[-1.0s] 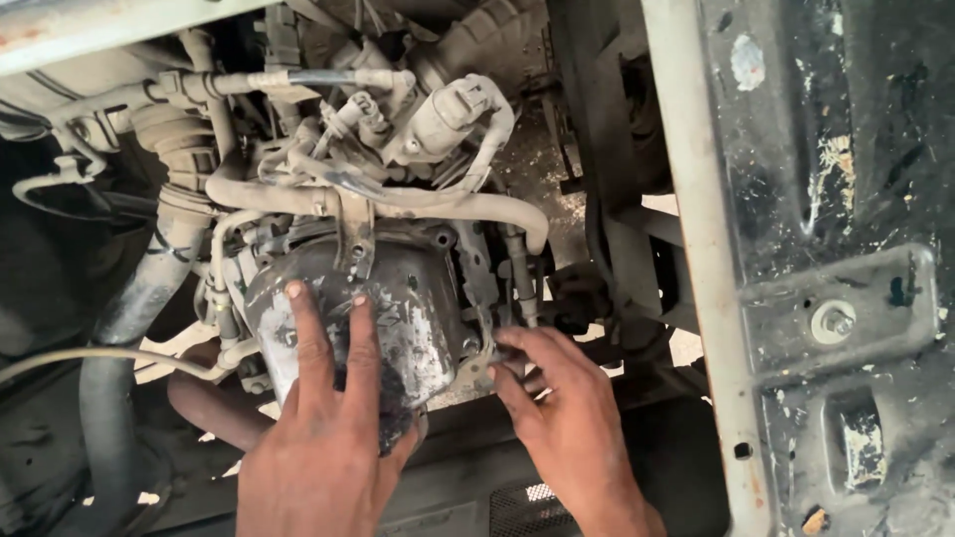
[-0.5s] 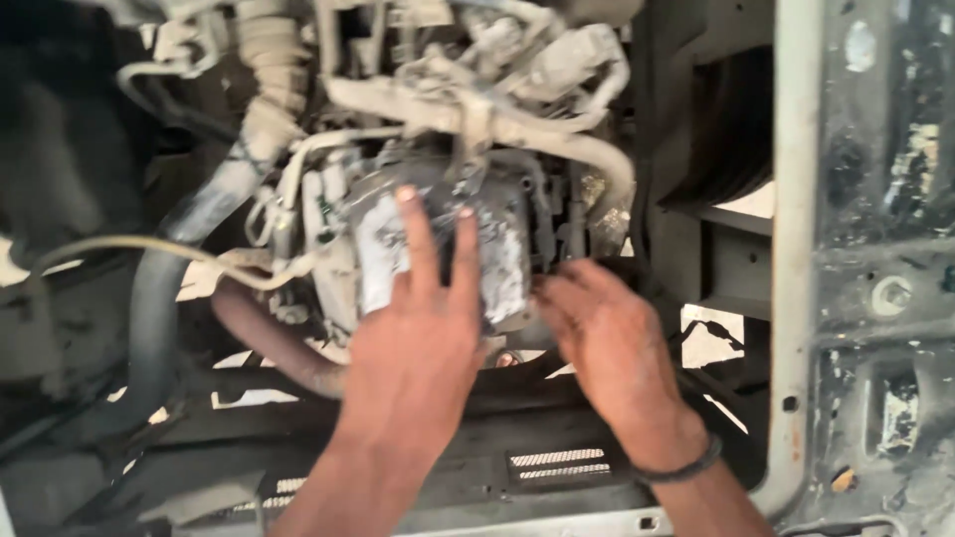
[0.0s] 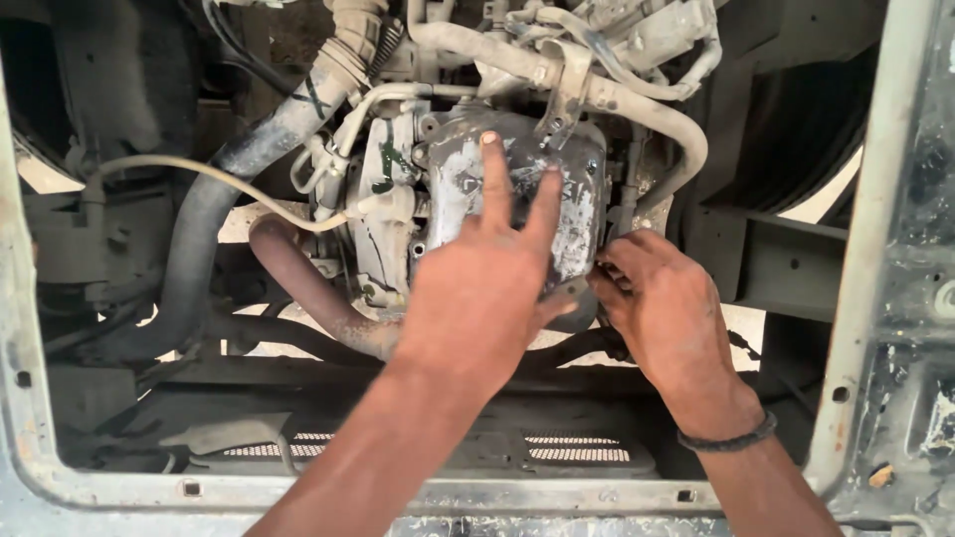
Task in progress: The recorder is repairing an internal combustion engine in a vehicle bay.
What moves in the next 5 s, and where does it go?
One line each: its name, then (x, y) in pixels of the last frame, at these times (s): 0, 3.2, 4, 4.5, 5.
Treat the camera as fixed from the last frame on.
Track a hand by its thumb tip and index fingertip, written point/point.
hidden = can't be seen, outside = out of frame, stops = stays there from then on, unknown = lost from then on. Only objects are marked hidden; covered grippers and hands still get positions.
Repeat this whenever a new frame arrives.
left hand: (530, 287)/(526, 157) outside outside unknown
right hand: (595, 278)/(604, 253) (635, 294)/(632, 270) outside unknown

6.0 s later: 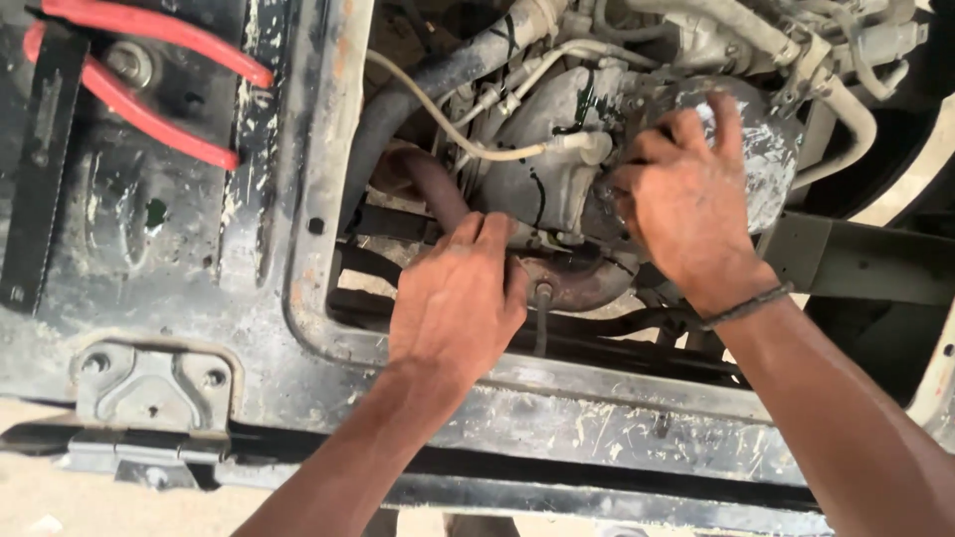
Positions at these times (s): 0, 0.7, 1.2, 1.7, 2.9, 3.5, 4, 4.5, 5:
small metal bolt: hidden hidden hidden hidden hidden hidden (804, 145) (778, 151) (771, 149)
left hand: (510, 262)/(497, 241) (514, 273)/(500, 254) (515, 265)/(500, 243) (512, 255)/(495, 239) (512, 279)/(501, 235) (456, 284)/(452, 261) (474, 283)/(470, 257) (504, 277)/(492, 251) (506, 270)/(490, 250)
right hand: (624, 205)/(619, 189) (624, 202)/(612, 194) (622, 198)/(625, 190) (622, 195)/(622, 189) (813, 99)/(831, 61) outside (834, 151)/(842, 139) (806, 153)/(811, 144) (797, 156)/(801, 137)

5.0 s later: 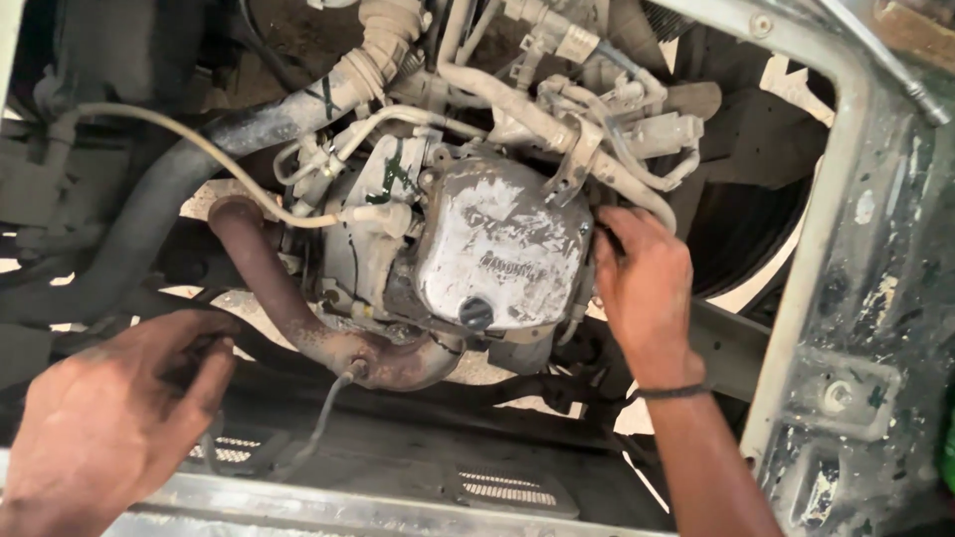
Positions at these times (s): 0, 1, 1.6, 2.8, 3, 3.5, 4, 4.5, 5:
steel T-handle socket wrench: (873, 48) (873, 48) (873, 48) (873, 48) (873, 48) (873, 48) outside outside outside
left hand: (224, 361)/(222, 333) (220, 351)/(214, 331) (224, 352)/(218, 333) (216, 352)/(214, 323) (218, 350)/(214, 325) (260, 205)/(259, 210) unknown
right hand: (602, 233)/(604, 212) (603, 243)/(602, 230) (606, 245)/(603, 220) (605, 237)/(603, 213) (607, 243)/(601, 212) (605, 245)/(595, 212) outside outside (835, 167)/(899, 145)

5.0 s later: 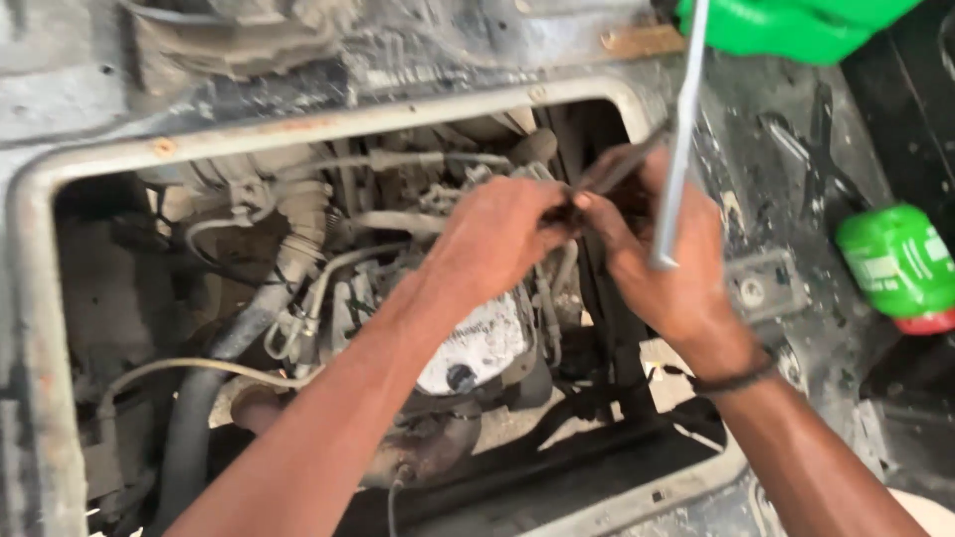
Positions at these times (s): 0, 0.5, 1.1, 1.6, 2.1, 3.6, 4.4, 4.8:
steel T-handle socket wrench: (657, 142) (622, 150) (594, 155) (578, 164) (560, 161) (586, 219) (614, 244) (585, 217)
left hand: (573, 243)/(566, 217) (538, 231)/(537, 220) (520, 249)/(527, 256) (539, 256)/(538, 241) (537, 256)/(538, 234) (592, 237)/(597, 231) (626, 266)/(629, 282) (606, 266)/(591, 264)
right hand: (581, 199)/(602, 173) (548, 202)/(567, 190) (544, 220)/(560, 198) (540, 241)/(554, 217) (554, 248)/(567, 218) (618, 333)/(638, 371) (558, 232)/(614, 269) (645, 250)/(687, 298)

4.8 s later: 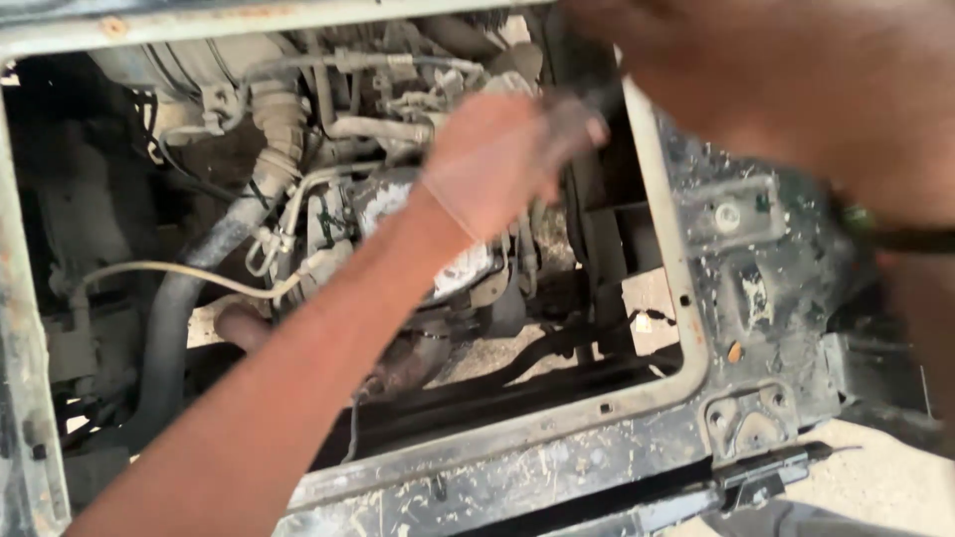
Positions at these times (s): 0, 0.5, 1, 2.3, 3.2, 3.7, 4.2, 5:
steel T-handle socket wrench: (575, 119) (550, 128) (544, 89) (488, 101) (504, 157) (503, 77) (389, 205) (308, 243)
left hand: (583, 156)/(571, 160) (585, 100)/(570, 127) (558, 114)/(538, 117) (484, 147)/(484, 105) outside/(523, 29) (448, 1)/outside (344, 285)/(340, 274) (354, 313)/(338, 302)
right hand: (597, 89)/(653, 165) (493, 78)/(578, 172) (532, 49)/(551, 72) (476, 102)/(527, 103) (509, 157)/(520, 213) (531, 124)/(569, 138) (319, 236)/(330, 231) (230, 291)/(247, 252)

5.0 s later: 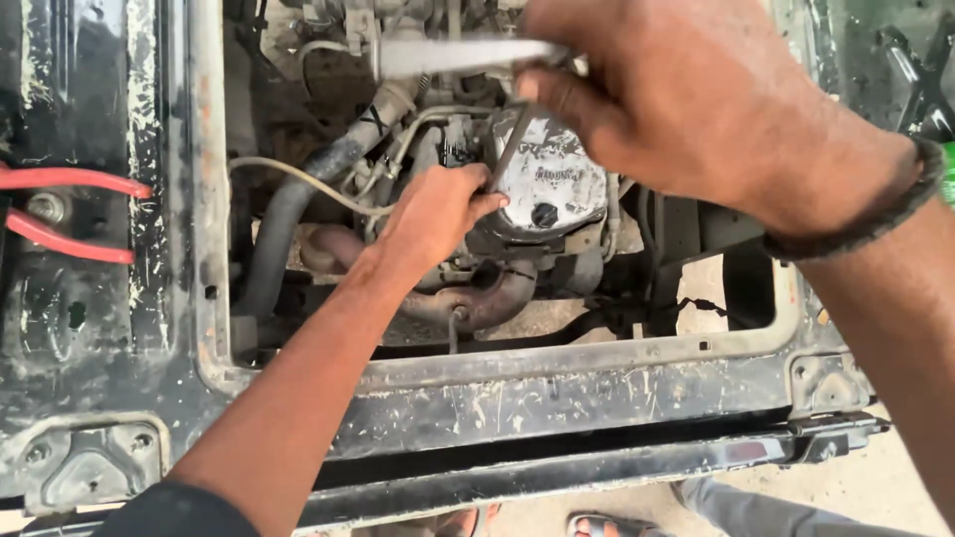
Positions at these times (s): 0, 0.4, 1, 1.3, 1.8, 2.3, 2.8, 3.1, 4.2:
steel T-handle socket wrench: (530, 97) (515, 111) (488, 138) (554, 118) (570, 146) (567, 135) (585, 132) (584, 136) (595, 119)
left hand: (505, 200)/(484, 193) (570, 168)/(545, 154) (568, 159)/(544, 170) (567, 171)/(563, 174) (581, 168)/(580, 171) (586, 166)/(558, 174) (582, 182)/(557, 174) (581, 182)/(557, 183) (573, 170)/(556, 165)
right hand: (539, 78)/(547, 54) (436, 77)/(383, 45) (409, 163)/(474, 226) (547, 173)/(587, 126) (600, 188)/(627, 126) (565, 199)/(586, 96) (609, 207)/(576, 101) (592, 38)/(653, 118) (600, 81)/(626, 55)

